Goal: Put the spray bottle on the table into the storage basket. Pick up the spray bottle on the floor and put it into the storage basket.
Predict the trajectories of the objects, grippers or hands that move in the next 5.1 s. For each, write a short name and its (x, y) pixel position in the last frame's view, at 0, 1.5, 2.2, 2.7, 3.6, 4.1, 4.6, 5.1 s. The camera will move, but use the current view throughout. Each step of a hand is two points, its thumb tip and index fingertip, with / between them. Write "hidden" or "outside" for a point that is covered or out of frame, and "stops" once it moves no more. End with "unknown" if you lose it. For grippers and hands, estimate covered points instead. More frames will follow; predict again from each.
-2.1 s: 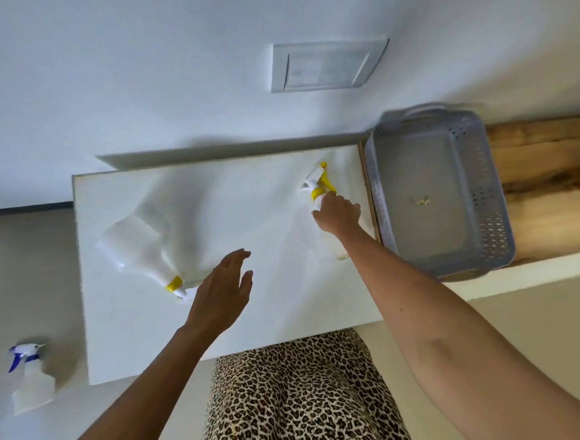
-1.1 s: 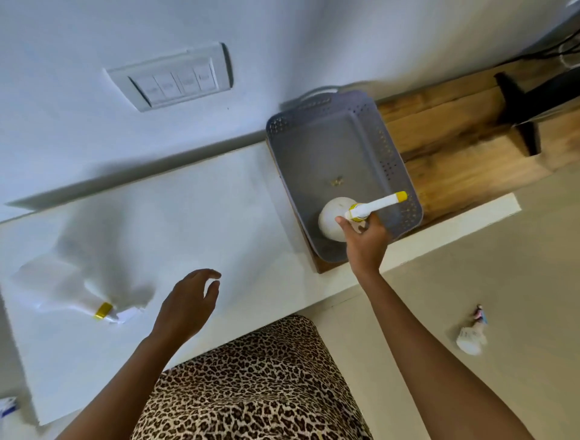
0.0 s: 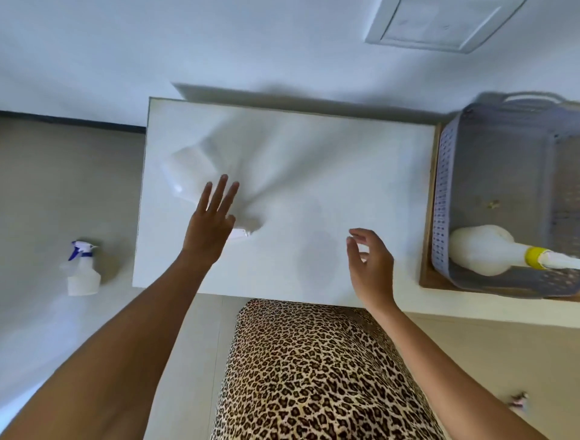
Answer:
spray bottle with white head and yellow collar: (199, 181) (547, 176) (510, 197) stops
spray bottle with pink and light blue head: (518, 403) (518, 403) (518, 403) (518, 403) (518, 403) (518, 403) (512, 419) outside
left hand: (214, 220)/(219, 223) (570, 182)/outside (561, 180)/(551, 174) outside outside (551, 412)/(547, 409) (522, 385)/(519, 382) outside
right hand: (350, 239)/(347, 231) outside (576, 180)/outside outside outside (536, 426)/(534, 428) (519, 411)/(519, 414) outside

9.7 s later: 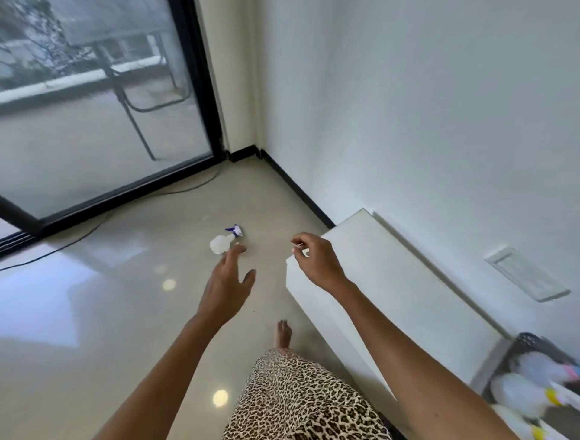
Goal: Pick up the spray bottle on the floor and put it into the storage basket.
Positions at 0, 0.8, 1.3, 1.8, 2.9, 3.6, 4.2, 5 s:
spray bottle with white head and navy trigger: (224, 241) (224, 241) (224, 241) (228, 238) (257, 78) (520, 226) outside outside
left hand: (253, 271)/(244, 248) (199, 182)/(196, 175) (216, 213)/(212, 210) (230, 246)/(220, 238) (261, 114)/(258, 87) (458, 277)/(503, 219) outside outside
right hand: (295, 249)/(291, 243) (227, 182)/(228, 183) (228, 213)/(229, 215) (229, 234)/(233, 237) (273, 70)/(274, 72) outside outside outside

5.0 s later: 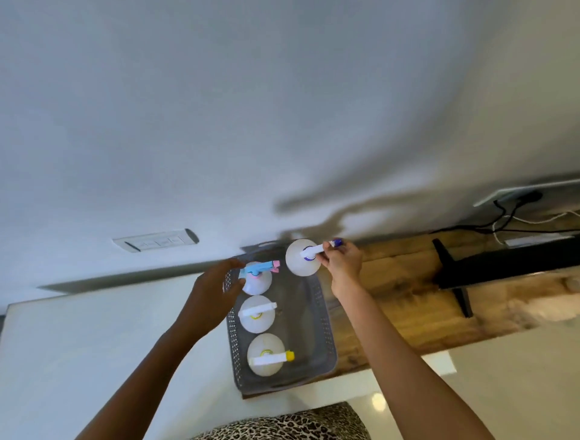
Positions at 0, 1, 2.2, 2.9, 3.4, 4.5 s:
spray bottle with white head and navy trigger: (306, 256) (290, 264) (293, 286) stops
left hand: (243, 280)/(244, 263) (242, 292)/(245, 279) outside unknown
right hand: (323, 247)/(327, 243) (298, 251)/(309, 249) outside unknown

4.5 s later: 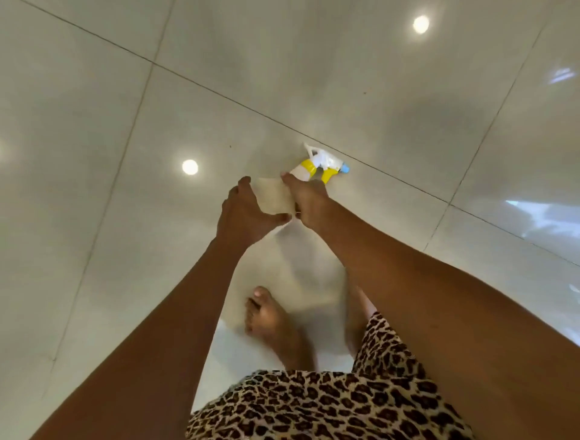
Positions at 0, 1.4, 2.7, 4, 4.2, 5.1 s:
spray bottle with yellow trigger and light blue nozzle: (284, 189) hidden hidden outside outside outside

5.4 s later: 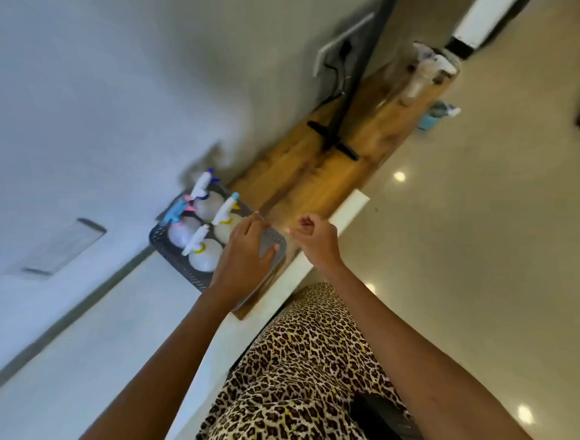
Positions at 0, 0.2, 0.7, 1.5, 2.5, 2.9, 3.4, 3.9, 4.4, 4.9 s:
left hand: (278, 248)/(274, 228) (349, 274)/(350, 249) outside outside outside outside outside outside outside outside
right hand: (292, 231)/(300, 225) (355, 271)/(362, 271) outside outside outside outside outside outside outside outside

